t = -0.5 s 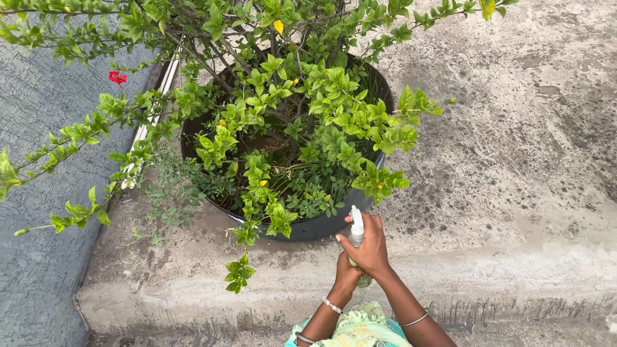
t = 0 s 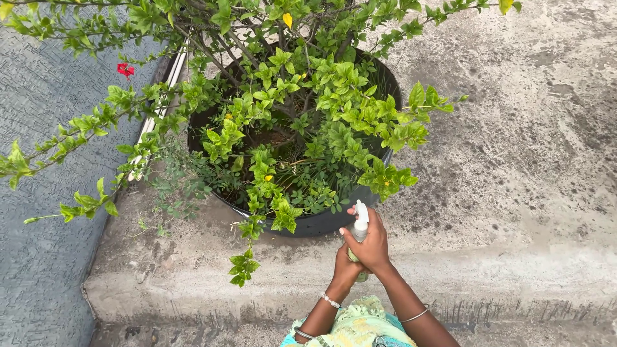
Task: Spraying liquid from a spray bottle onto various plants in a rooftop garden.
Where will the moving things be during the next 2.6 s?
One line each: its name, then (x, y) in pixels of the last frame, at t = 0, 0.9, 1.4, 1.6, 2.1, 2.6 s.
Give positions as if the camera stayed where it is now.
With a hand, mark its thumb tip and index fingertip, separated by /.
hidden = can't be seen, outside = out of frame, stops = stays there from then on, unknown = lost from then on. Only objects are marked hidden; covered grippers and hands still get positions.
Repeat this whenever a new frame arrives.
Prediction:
green spray bottle with white trigger: (359, 241) (393, 231) (424, 225) (421, 225) (415, 224) (419, 228)
left hand: (373, 263)/(368, 240) (397, 257)/(383, 224) (426, 262)/(408, 216) (425, 262)/(405, 218) (414, 259)/(399, 225) (425, 261)/(407, 232)
right hand: (342, 231)/(356, 209) (380, 220)/(386, 207) (414, 208)/(420, 192) (408, 210)/(416, 192) (403, 210)/(409, 198) (409, 213)/(411, 200)

